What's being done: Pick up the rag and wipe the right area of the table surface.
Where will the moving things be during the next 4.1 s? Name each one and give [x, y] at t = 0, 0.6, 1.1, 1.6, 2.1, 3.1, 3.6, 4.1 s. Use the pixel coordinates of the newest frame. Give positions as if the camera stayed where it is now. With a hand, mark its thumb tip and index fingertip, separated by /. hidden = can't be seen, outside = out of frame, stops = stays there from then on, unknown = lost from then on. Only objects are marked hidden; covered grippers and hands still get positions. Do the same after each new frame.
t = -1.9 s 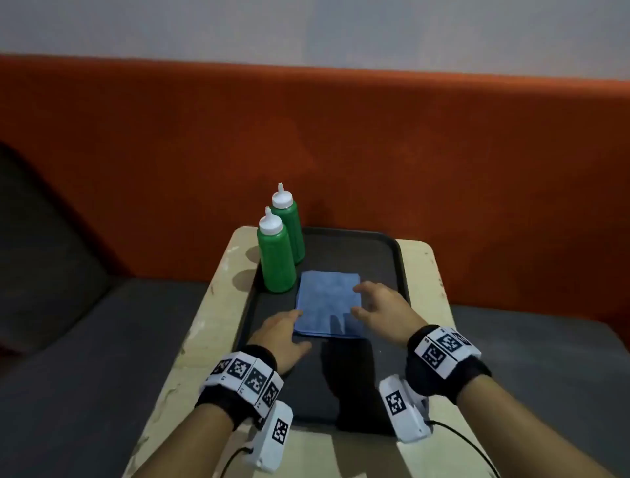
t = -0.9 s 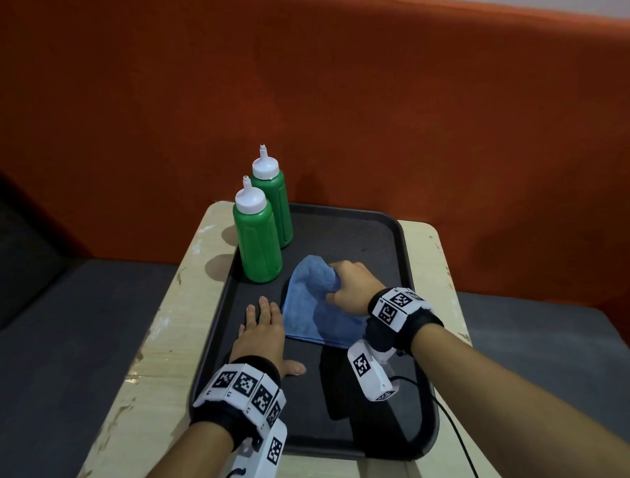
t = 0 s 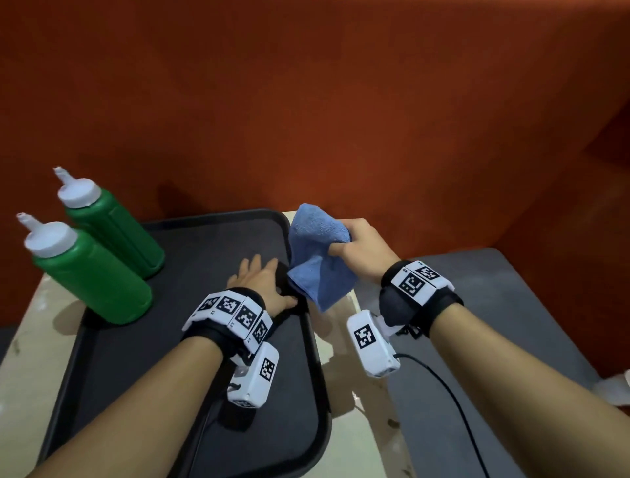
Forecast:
blue rag: [319, 256] [355, 215] [329, 212] [321, 223] [321, 225] [319, 220] [332, 261] [329, 247]
left hand: [297, 300]/[275, 258] [286, 280]/[280, 247] [285, 278]/[280, 245] [285, 279]/[280, 246] [286, 278]/[281, 245] [286, 278]/[281, 245] [295, 290]/[293, 255] [282, 278]/[278, 245]
right hand: [334, 251]/[327, 251] [364, 214]/[360, 215] [350, 213]/[325, 192] [328, 240]/[320, 218] [330, 240]/[323, 229] [329, 232]/[324, 227] [341, 280]/[332, 262] [342, 260]/[336, 258]

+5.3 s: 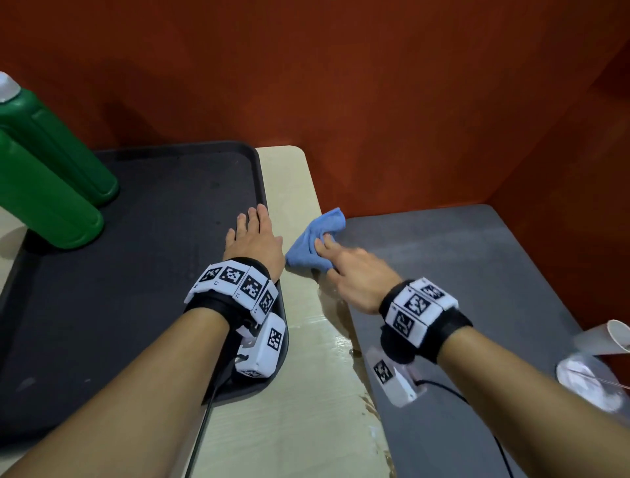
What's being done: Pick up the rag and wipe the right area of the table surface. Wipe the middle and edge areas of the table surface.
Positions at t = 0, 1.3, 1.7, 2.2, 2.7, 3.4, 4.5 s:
blue rag: [314, 241] [332, 311] [326, 293] [330, 296] [390, 314] [376, 300] [365, 292]
left hand: [275, 236]/[257, 205] [286, 316]/[272, 266] [282, 317]/[273, 265] [286, 317]/[275, 266] [284, 315]/[278, 267] [279, 293]/[270, 248] [275, 294]/[268, 245]
right hand: [327, 270]/[316, 255] [347, 346]/[335, 322] [345, 322]/[338, 315] [348, 318]/[341, 310] [406, 315]/[393, 307] [386, 300]/[377, 297] [377, 293]/[367, 300]

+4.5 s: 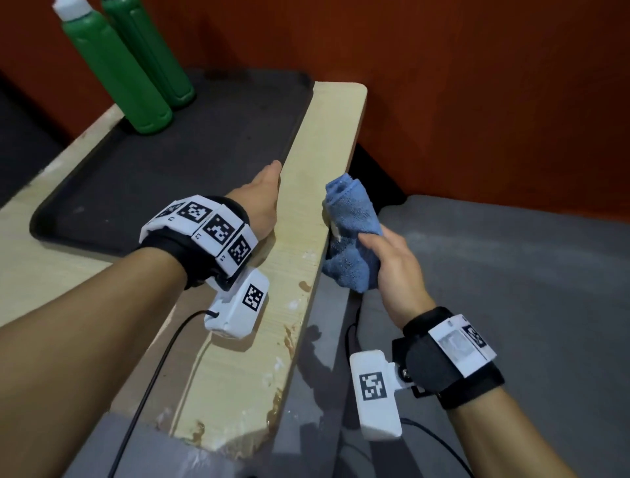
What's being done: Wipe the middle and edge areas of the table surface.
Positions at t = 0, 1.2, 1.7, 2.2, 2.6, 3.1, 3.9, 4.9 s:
blue rag: [350, 233] [366, 215] [353, 228] [347, 251] [352, 248] [324, 201] [317, 204] [312, 229]
right hand: [365, 239]/[350, 242] [380, 216]/[366, 209] [366, 230]/[353, 233] [363, 249]/[346, 259] [370, 247]/[353, 255] [334, 234]/[318, 202] [336, 234]/[316, 201] [337, 257]/[302, 241]

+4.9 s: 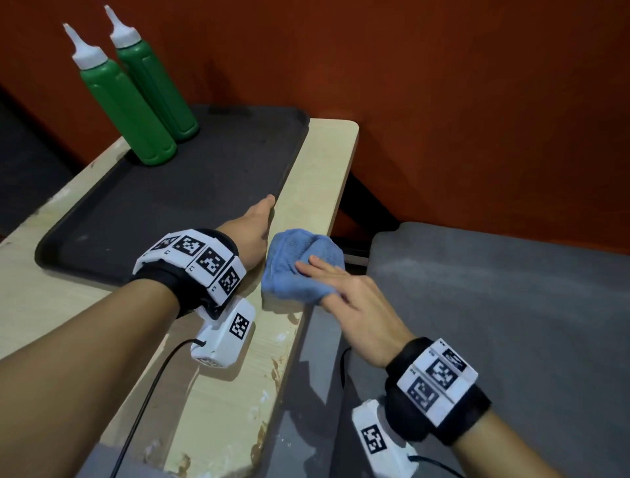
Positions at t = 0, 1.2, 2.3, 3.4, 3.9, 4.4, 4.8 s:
blue rag: [300, 265] [344, 274] [276, 320] [248, 375] [251, 362] [233, 409] [240, 404]
left hand: [256, 237]/[270, 193] [258, 229]/[267, 191] [230, 278]/[239, 239] [225, 279]/[237, 244] [228, 280]/[237, 246] [229, 283]/[234, 245] [241, 305]/[241, 273]
right hand: [323, 293]/[292, 276] [363, 271]/[341, 269] [297, 362]/[280, 315] [265, 437]/[251, 368] [264, 412]/[254, 352] [249, 476]/[241, 397] [249, 477]/[245, 390]

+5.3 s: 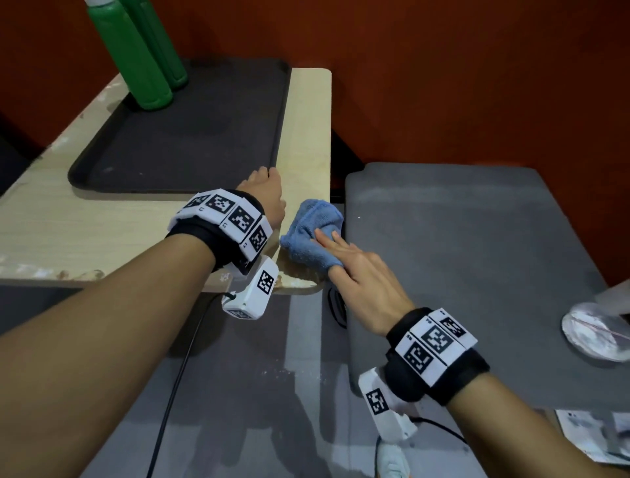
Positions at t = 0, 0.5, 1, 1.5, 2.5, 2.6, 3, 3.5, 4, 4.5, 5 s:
blue rag: [312, 235] [313, 234] [346, 257] [343, 275] [336, 253] [332, 256] [319, 243] [310, 259] [328, 276] [343, 274] [307, 289]
left hand: [281, 198]/[271, 178] [273, 198]/[269, 189] [265, 193]/[265, 188] [265, 197]/[268, 197] [268, 198]/[266, 190] [270, 196]/[267, 181] [268, 197]/[267, 178] [267, 197]/[267, 178] [265, 199]/[264, 180] [265, 196]/[271, 185] [255, 197]/[257, 185]
right hand: [331, 261]/[313, 230] [333, 247]/[334, 269] [361, 262]/[339, 250] [361, 276]/[336, 269] [346, 257]/[333, 255] [347, 259]/[340, 262] [340, 251]/[318, 253] [325, 276]/[306, 257] [347, 276]/[330, 285] [356, 273]/[343, 264] [281, 298]/[303, 272]

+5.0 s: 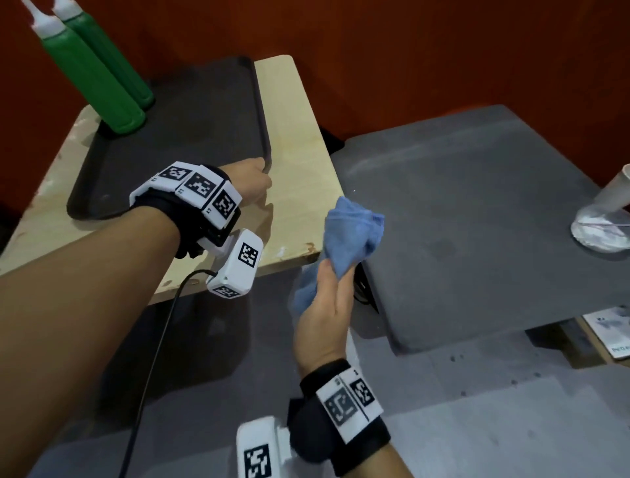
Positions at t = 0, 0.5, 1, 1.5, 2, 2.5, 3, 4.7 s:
blue rag: [345, 242] [344, 239] [350, 237] [347, 228] [336, 225] [324, 234] [316, 237] [336, 287]
left hand: [263, 180]/[259, 172] [262, 181]/[268, 184] [259, 184]/[263, 182] [258, 190]/[259, 188] [255, 187]/[259, 184] [256, 187]/[259, 175] [250, 186]/[254, 171] [253, 184]/[260, 165]
right hand: [325, 256]/[335, 231] [326, 257]/[344, 230] [349, 244]/[341, 228] [343, 244]/[330, 241] [338, 251]/[341, 250] [327, 258]/[313, 265] [311, 261]/[301, 258] [378, 314]/[361, 283]

